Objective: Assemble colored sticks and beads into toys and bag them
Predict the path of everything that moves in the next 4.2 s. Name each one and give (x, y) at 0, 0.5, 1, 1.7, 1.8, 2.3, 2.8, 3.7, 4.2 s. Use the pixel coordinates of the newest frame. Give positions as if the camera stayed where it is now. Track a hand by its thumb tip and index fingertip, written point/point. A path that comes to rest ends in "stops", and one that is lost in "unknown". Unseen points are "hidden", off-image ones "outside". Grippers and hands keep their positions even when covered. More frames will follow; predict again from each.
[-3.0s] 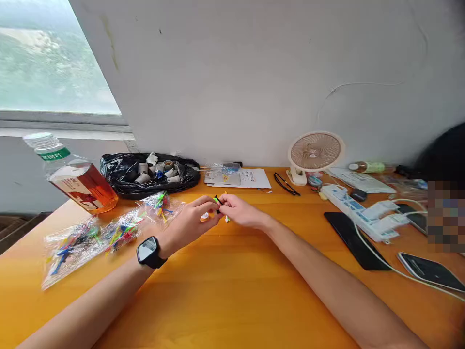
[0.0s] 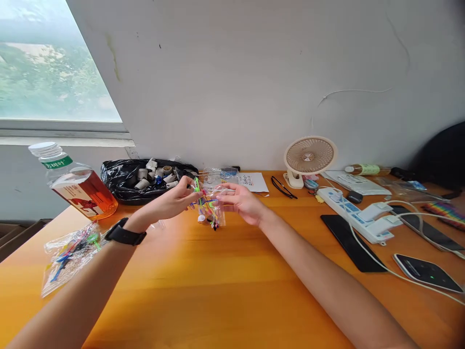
clear plastic toy bag: (208, 201) (235, 204) (243, 206) (249, 189) (250, 182) hidden hidden hidden hidden
green stick: hidden hidden hidden (257, 215) (257, 215) (251, 206) (246, 191) (234, 193) hidden
green round bead: hidden hidden hidden (256, 214) (256, 214) (251, 203) (245, 192) hidden hidden
right hand: (215, 198)/(216, 189) (248, 190)/(253, 194) (251, 199)/(241, 194) (257, 182)/(260, 178) (257, 178)/(259, 176) (252, 215)/(257, 211) (241, 199)/(246, 191) (228, 191)/(235, 189) (225, 201)/(226, 202)

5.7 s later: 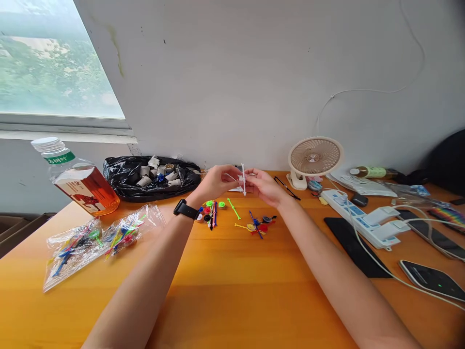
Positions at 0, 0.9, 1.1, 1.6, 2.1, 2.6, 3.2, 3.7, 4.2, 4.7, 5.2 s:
white stick: (243, 179) (237, 189) (236, 198) (239, 206) stops
yellow stick: (245, 227) (245, 227) (245, 227) (245, 227) (243, 223) (242, 177) (241, 178) (239, 187) (239, 205) (241, 208) (241, 208)
blue stick: (256, 224) (256, 224) (256, 224) (256, 224) (256, 224) (256, 224) (256, 224) (256, 224) (256, 224) (259, 226) (253, 210)
white round bead: (242, 179) (227, 187) (228, 192) (229, 202) stops
yellow round bead: (251, 228) (251, 228) (251, 228) (251, 228) (245, 206) (238, 181) (237, 179) (232, 190) (226, 201) (221, 212) (221, 212)
blue round bead: hidden hidden hidden hidden hidden (259, 225) (259, 225) (259, 225) (256, 219) (254, 213) (252, 208)
left hand: (246, 184)/(243, 178) (236, 200)/(230, 195) (233, 204)/(230, 200) (231, 208)/(231, 203) (234, 210)/(232, 204) (240, 186)/(238, 183) (240, 182)/(239, 178) (242, 195)/(237, 192) (232, 222)/(231, 214) (219, 219)/(225, 212) (223, 212)/(227, 203)
right hand: (242, 175)/(244, 176) (236, 191)/(237, 194) (235, 204)/(236, 198) (239, 206)/(238, 202) (249, 226)/(249, 224) (239, 183)/(240, 178) (236, 179)/(239, 179) (236, 188)/(238, 188) (240, 202)/(238, 195) (257, 228)/(260, 219) (259, 212)/(255, 210)

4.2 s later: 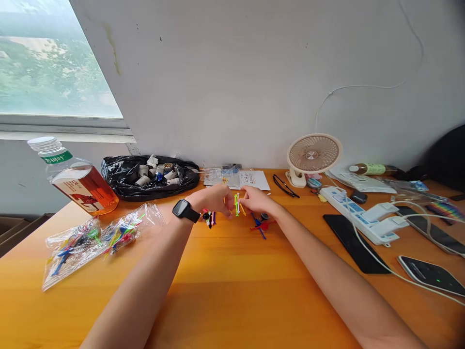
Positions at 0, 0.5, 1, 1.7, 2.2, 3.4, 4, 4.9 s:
blue stick: (259, 225) (258, 223) (251, 207) (242, 186) (241, 181) (242, 206) stops
black stick: (267, 218) (267, 218) (267, 218) (267, 218) (267, 218) (267, 218) (265, 204) (248, 200)
yellow round bead: (226, 198) (220, 210) stops
blue round bead: (255, 217) (253, 211) (251, 206) (241, 185) (239, 183) (232, 216) (231, 213) (228, 208)
black round bead: (266, 219) (266, 219) (266, 219) (266, 219) (266, 219) (266, 219) (259, 211) (249, 200)
left hand: (231, 220)/(231, 213) (218, 217)/(224, 211) (222, 210)/(226, 201) (236, 186)/(241, 185) (243, 183)/(243, 178) (230, 224)/(234, 217) (231, 210)/(235, 202) (223, 212)/(227, 200)
right hand: (239, 200)/(237, 194) (256, 226)/(259, 217) (258, 210)/(254, 208) (241, 189)/(242, 184) (240, 181)/(239, 182) (263, 216)/(263, 213) (268, 211)/(269, 204) (240, 209)/(242, 207)

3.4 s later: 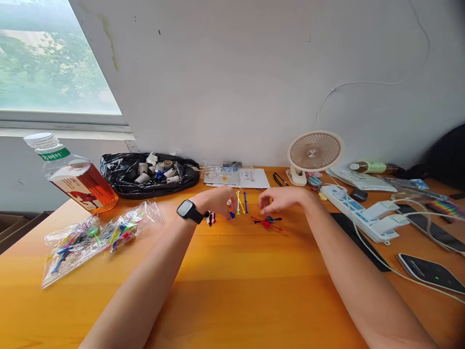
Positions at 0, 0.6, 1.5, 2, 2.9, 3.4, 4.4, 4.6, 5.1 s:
black stick: (270, 219) (266, 202) (248, 197) (243, 177) (242, 200) (243, 204) stops
red stick: (266, 224) (266, 224) (266, 224) (266, 224) (266, 224) (267, 226) (242, 190) (252, 203) (248, 212)
blue round bead: (232, 214) (231, 211) (228, 205) stops
black round bead: (269, 219) (260, 209) (249, 197) (241, 180) (235, 203) (223, 218) hidden hidden hidden
red round bead: (266, 224) (266, 224) (266, 224) (266, 224) (266, 224) (266, 226) (239, 216) (233, 214) (228, 215)
left hand: (230, 222)/(234, 215) (232, 207)/(235, 200) (223, 210)/(227, 198) (242, 185)/(243, 177) (238, 210)/(237, 206) (224, 222)/(225, 221) (229, 207)/(231, 206) (231, 219)/(234, 218) (232, 218)/(234, 213)
right hand: (264, 214)/(263, 211) (268, 209)/(269, 202) (241, 207)/(242, 205) (237, 176)/(237, 179) (243, 200)/(242, 197) (263, 230)/(266, 221) (235, 199)/(237, 197) (245, 202)/(242, 200) (244, 208)/(245, 199)

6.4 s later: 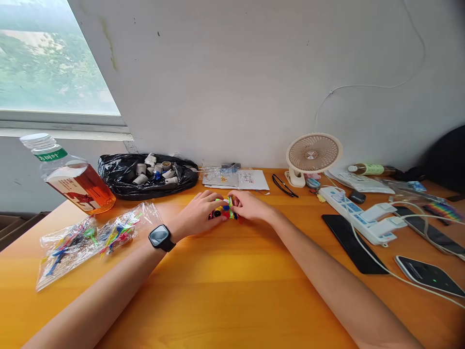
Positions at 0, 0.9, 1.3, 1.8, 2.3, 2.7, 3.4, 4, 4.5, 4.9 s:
clear plastic toy bag: (127, 228) (127, 228) (127, 228) (135, 225) (206, 251) (249, 220) (264, 211) (240, 178) (207, 171) (214, 172)
black stick with bead: hidden hidden hidden hidden hidden (233, 221) (256, 198) (265, 210) stops
left hand: (227, 215)/(233, 207) (218, 212)/(221, 196) (213, 209)/(216, 191) (149, 235)/(146, 211) (203, 258)/(217, 245) (235, 220)/(230, 217) (258, 187)/(254, 192) (238, 167)/(236, 158) (205, 175)/(198, 166) (206, 175)/(203, 166)
right hand: (232, 207)/(226, 200) (213, 206)/(218, 194) (206, 204)/(213, 190) (241, 229)/(240, 209) (224, 274)/(222, 231) (261, 211)/(263, 220) (270, 204)/(266, 210) (279, 200)/(273, 201) (268, 220)/(261, 222) (273, 215)/(269, 218)

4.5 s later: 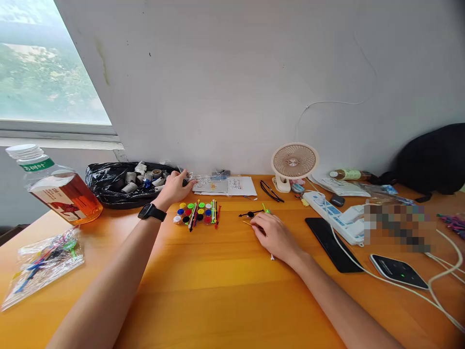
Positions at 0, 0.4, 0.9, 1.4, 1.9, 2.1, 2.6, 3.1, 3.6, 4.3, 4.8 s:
bunch of colored sticks: (194, 215) (194, 215) (194, 215) (195, 216) (195, 216) (196, 216) (194, 219) (193, 225) (193, 225) hidden hidden
yellow stick with bead: (249, 223) (254, 219) (235, 189) (222, 208) (235, 205) (231, 209) (222, 207) (224, 194) (233, 197) (238, 202) (232, 199)
left hand: (195, 182)/(189, 174) (196, 182)/(194, 174) (208, 182)/(208, 184) (190, 225)/(206, 203) (189, 232)/(209, 203) (191, 231)/(208, 204) (204, 217)/(207, 205) (216, 205)/(219, 197) (222, 209)/(221, 209) (234, 208)/(235, 198) (230, 207)/(231, 204)
right hand: (255, 225)/(249, 227) (260, 220)/(256, 223) (235, 189)/(236, 196) (219, 231)/(219, 215) (230, 219)/(232, 209) (230, 220)/(227, 213) (221, 216)/(220, 215) (231, 194)/(226, 198) (233, 195)/(230, 200) (233, 201)/(236, 200) (231, 201)/(233, 199)

